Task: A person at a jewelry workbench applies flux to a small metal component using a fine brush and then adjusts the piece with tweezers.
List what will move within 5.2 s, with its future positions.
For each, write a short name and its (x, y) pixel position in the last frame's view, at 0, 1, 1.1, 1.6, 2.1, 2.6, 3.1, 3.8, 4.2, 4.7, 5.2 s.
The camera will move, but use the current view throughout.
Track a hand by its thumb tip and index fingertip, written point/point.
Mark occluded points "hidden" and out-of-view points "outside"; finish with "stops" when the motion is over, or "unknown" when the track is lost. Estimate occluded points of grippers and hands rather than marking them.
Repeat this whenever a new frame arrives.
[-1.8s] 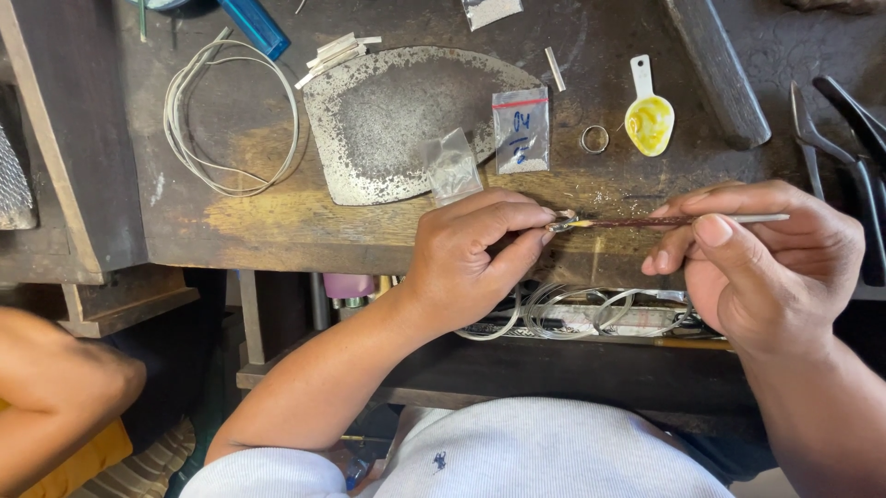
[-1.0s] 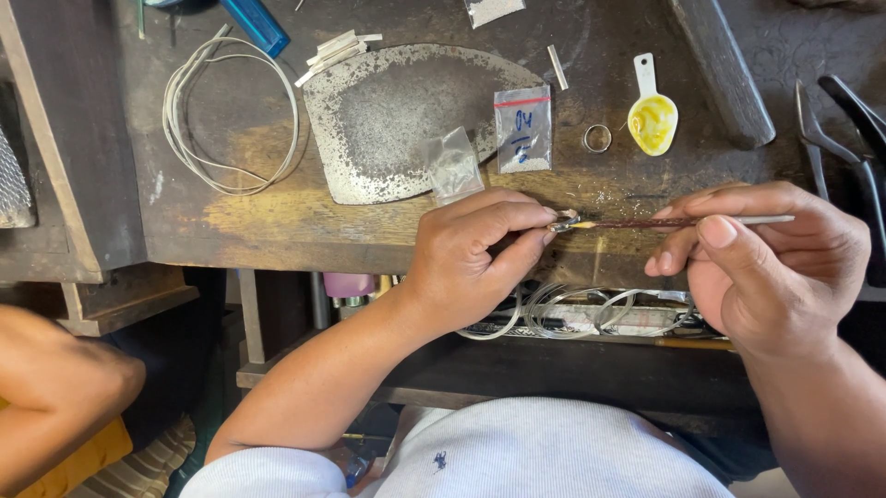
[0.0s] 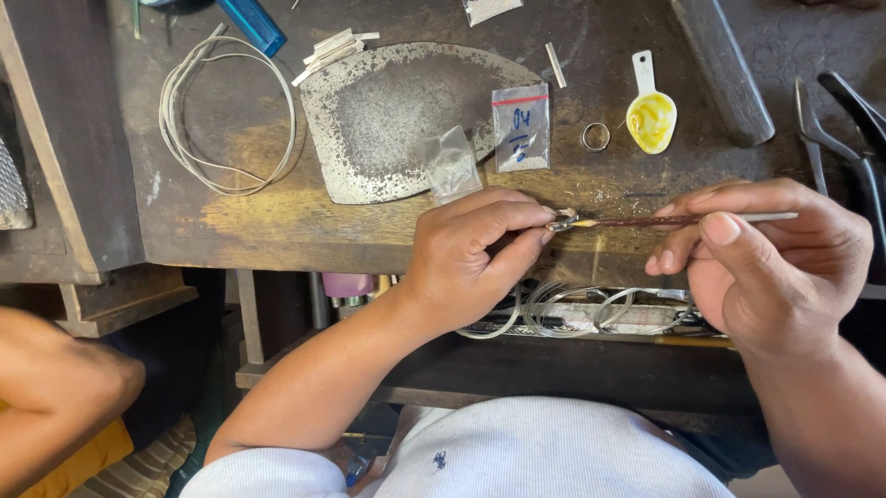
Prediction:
fine brush with dark red handle: (682, 220) (718, 188) (717, 189) (734, 209) (671, 226) (668, 224) (670, 225) (668, 222) (670, 223) (711, 258) hidden
left hand: (544, 225)/(549, 219) (532, 216)/(539, 213) (532, 221)/(538, 214) (536, 222)/(541, 219) (542, 231)/(547, 225) (542, 233)/(547, 224) (544, 231)/(545, 225) (545, 231)/(548, 225) (545, 230)/(548, 224) (549, 240)/(556, 231) (547, 244)/(555, 234)
right hand: (709, 220)/(695, 207) (733, 170)/(725, 181) (731, 170)/(726, 181) (764, 204)/(746, 196) (705, 232)/(687, 214) (700, 230)/(684, 216) (703, 232)/(689, 214) (700, 230)/(687, 213) (704, 231)/(690, 213) (759, 247)/(726, 247) outside

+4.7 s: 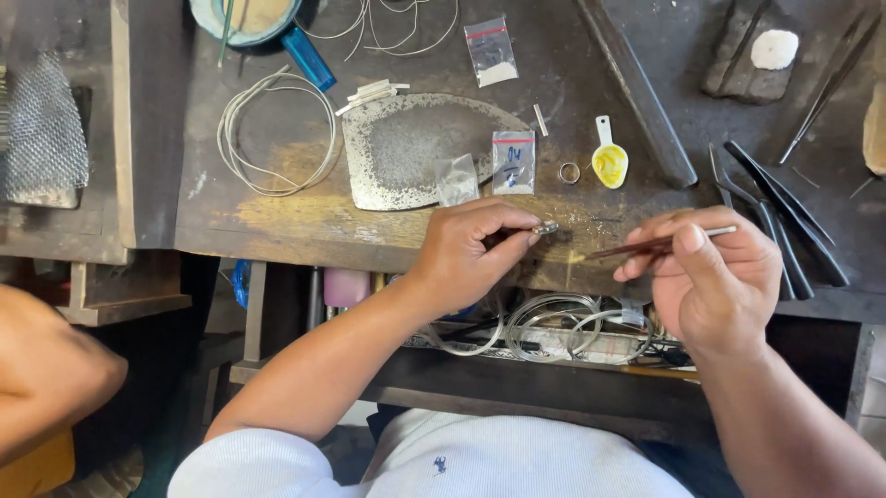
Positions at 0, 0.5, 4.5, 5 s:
left hand: (535, 234)/(541, 226) (534, 239)/(540, 231) (532, 224)/(536, 220) (521, 224)/(528, 210)
right hand: (684, 233)/(664, 239) outside (746, 373)/(808, 445) (735, 223)/(659, 210)

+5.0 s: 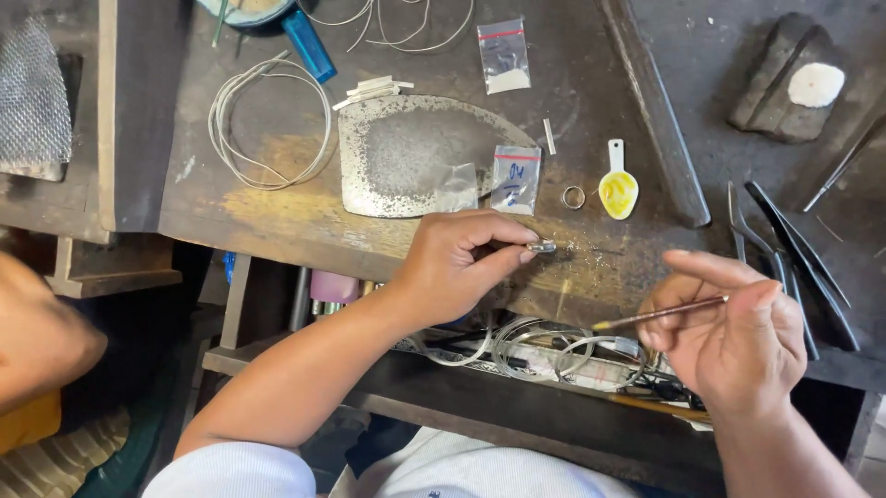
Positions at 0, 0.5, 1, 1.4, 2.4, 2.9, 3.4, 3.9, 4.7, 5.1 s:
silver ring with ornate setting: (543, 246) (543, 241) (552, 254) (552, 254) (548, 252) (538, 263) stops
fine brush with dark red handle: (662, 313) (670, 275) (630, 259) (628, 259) (665, 255) (745, 262) (589, 199) (628, 210) (642, 219) (644, 219)
silver ring band: (573, 196) (573, 196) (573, 196) (573, 196) (573, 196) (573, 196) (567, 196) (581, 212) stops
left hand: (525, 251)/(534, 238) (530, 243)/(537, 238) (536, 255)/(544, 251) (537, 254)/(544, 249) (535, 250)/(540, 242) (530, 260)/(539, 253) (523, 264)/(532, 259) stops
right hand: (760, 288)/(676, 257) (688, 290)/(672, 269) (638, 267)/(629, 254) (632, 266)/(626, 253) (675, 266)/(667, 250) (770, 262)/(744, 253) (572, 207)/(557, 176) (582, 228)/(574, 195) (586, 229)/(578, 199) (590, 230)/(579, 200)

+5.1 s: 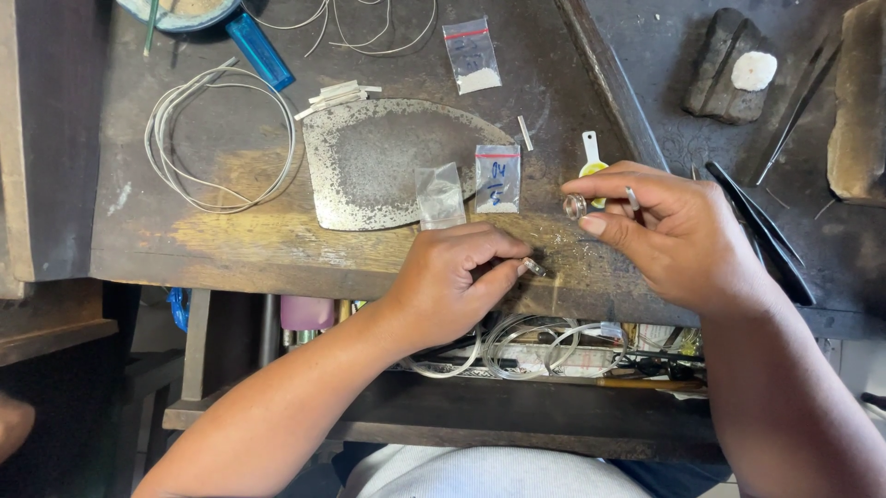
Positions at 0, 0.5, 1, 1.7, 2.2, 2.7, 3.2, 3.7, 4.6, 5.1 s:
fine brush with dark red handle: (634, 205) (594, 201) (564, 196) (628, 266) (608, 276) (606, 274) (607, 274) (635, 265) (621, 263) (622, 263)
silver ring band: (574, 206) (572, 190) (562, 176) (571, 171) stops
right hand: (583, 221)/(568, 193) (582, 202)/(573, 169) (590, 188)/(574, 150) (648, 270)/(619, 260) (615, 288)/(606, 269) (613, 286)/(602, 267) (613, 284)/(605, 266) (647, 276)/(634, 263) (628, 273)/(617, 258) (630, 274)/(619, 256)

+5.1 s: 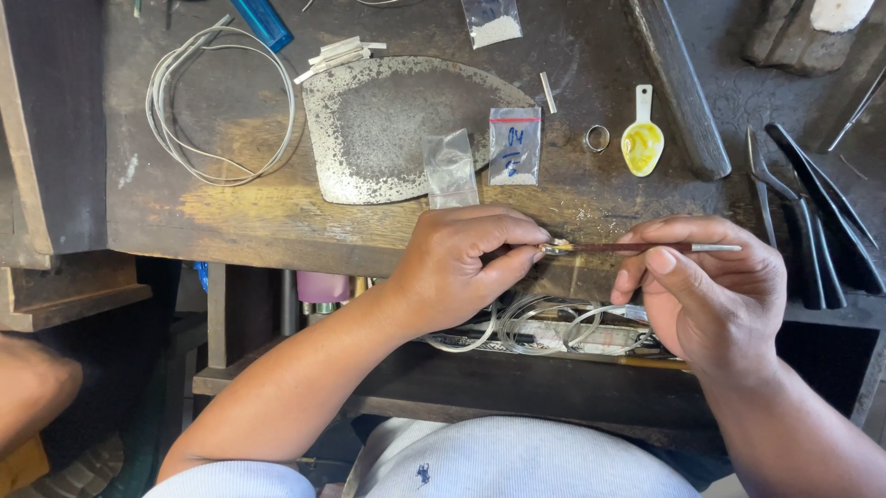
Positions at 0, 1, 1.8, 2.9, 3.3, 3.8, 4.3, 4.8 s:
fine brush with dark red handle: (648, 248) (646, 252) (663, 246) (722, 164) (743, 183) (653, 248) (645, 248) (716, 221)
left hand: (541, 246)/(546, 241) (540, 245)/(544, 242) (539, 245)/(544, 239) (541, 231)/(549, 225) (540, 229)/(548, 220) (536, 233)/(547, 225) (536, 233)/(550, 225) (532, 237)/(547, 234)
right hand: (655, 261)/(645, 240) (650, 266)/(643, 242) (673, 257)/(662, 238) (719, 164)/(720, 154) (744, 188)/(743, 173) (665, 261)/(652, 242) (652, 258)/(644, 241) (733, 230)/(718, 216)

